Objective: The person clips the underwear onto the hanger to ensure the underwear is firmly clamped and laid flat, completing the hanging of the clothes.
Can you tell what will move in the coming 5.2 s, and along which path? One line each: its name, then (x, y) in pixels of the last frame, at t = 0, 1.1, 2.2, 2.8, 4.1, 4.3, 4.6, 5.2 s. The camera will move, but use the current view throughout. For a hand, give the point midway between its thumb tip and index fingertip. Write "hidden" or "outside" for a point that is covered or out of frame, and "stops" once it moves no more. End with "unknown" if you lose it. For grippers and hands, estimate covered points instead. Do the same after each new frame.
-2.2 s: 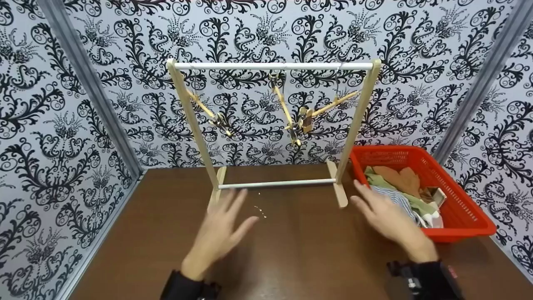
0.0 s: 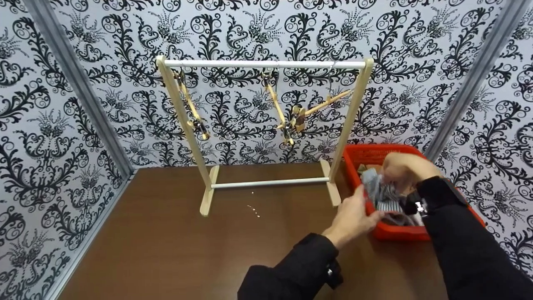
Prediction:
striped boxer shorts: (383, 193) (318, 201) (291, 233) (297, 242) (306, 220) (307, 219) (303, 214) (288, 225)
left hand: (376, 201) (309, 208) (286, 198) (297, 204) (281, 219) (271, 223) (250, 211) (224, 193)
right hand: (385, 185) (326, 182) (298, 207) (303, 201) (347, 179) (356, 178) (365, 179) (358, 183)

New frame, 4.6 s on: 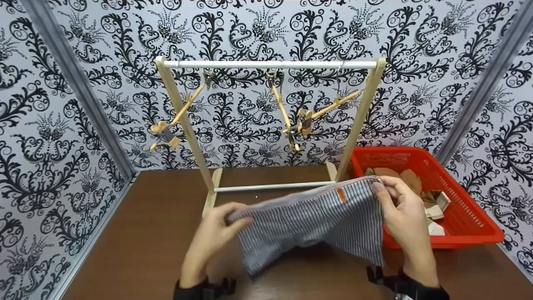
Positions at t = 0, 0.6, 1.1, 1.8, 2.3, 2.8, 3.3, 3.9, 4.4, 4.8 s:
striped boxer shorts: (310, 223) (294, 235) (289, 250) (287, 255) (285, 255) (285, 255) (280, 252) (278, 248) stops
left hand: (253, 219) (226, 201) (236, 213) (234, 216) (250, 214) (257, 264) unknown
right hand: (376, 186) (368, 190) (341, 209) (333, 215) (322, 219) (315, 257) (314, 269) (313, 261) (312, 264) (313, 259)

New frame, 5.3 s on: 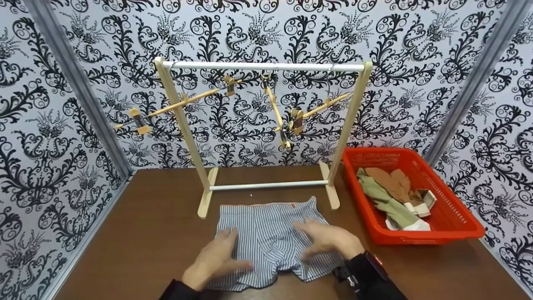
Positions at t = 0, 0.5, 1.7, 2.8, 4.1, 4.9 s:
wooden clip hanger: (184, 102) (184, 102) (183, 103) (179, 108) (244, 172) (294, 194)
left hand: (244, 246) (174, 172) (124, 129) (129, 140) (221, 207) (241, 181)
right hand: (299, 240) (268, 174) (203, 114) (185, 109) (242, 172) (293, 193)

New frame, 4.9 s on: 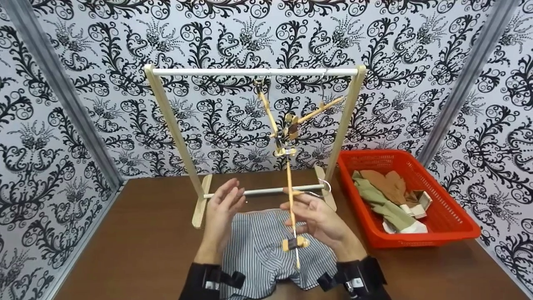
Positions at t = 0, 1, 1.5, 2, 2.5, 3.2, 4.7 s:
wooden clip hanger: (291, 200) (267, 227) (258, 232) (257, 236) (257, 219) (246, 199) (269, 200)
left hand: (236, 189) (231, 194) (230, 195) (230, 199) (215, 193) (197, 195) (227, 203)
right hand: (290, 200) (268, 236) (262, 244) (261, 248) (273, 218) (296, 200) (311, 196)

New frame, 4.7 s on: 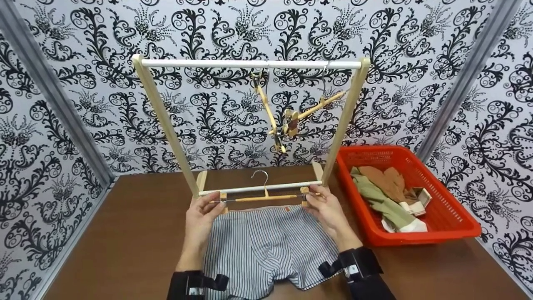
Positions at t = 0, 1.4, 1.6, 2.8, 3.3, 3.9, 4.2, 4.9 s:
left hand: (222, 201) (223, 207) (223, 207) (229, 213) (231, 214) (236, 214) (234, 213) (220, 215)
right hand: (310, 193) (303, 201) (304, 201) (304, 204) (305, 207) (308, 200) (307, 201) (269, 200)

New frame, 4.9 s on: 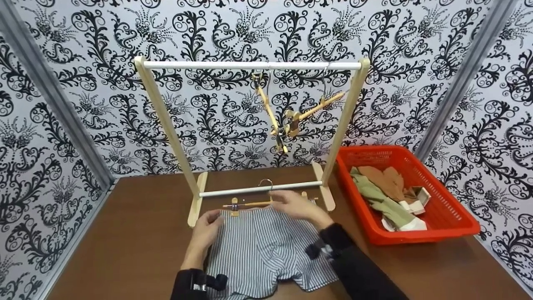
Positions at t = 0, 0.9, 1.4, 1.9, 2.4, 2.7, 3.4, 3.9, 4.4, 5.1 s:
right hand: (271, 200) (238, 209) (230, 208) (225, 209) (226, 211) (227, 206) stops

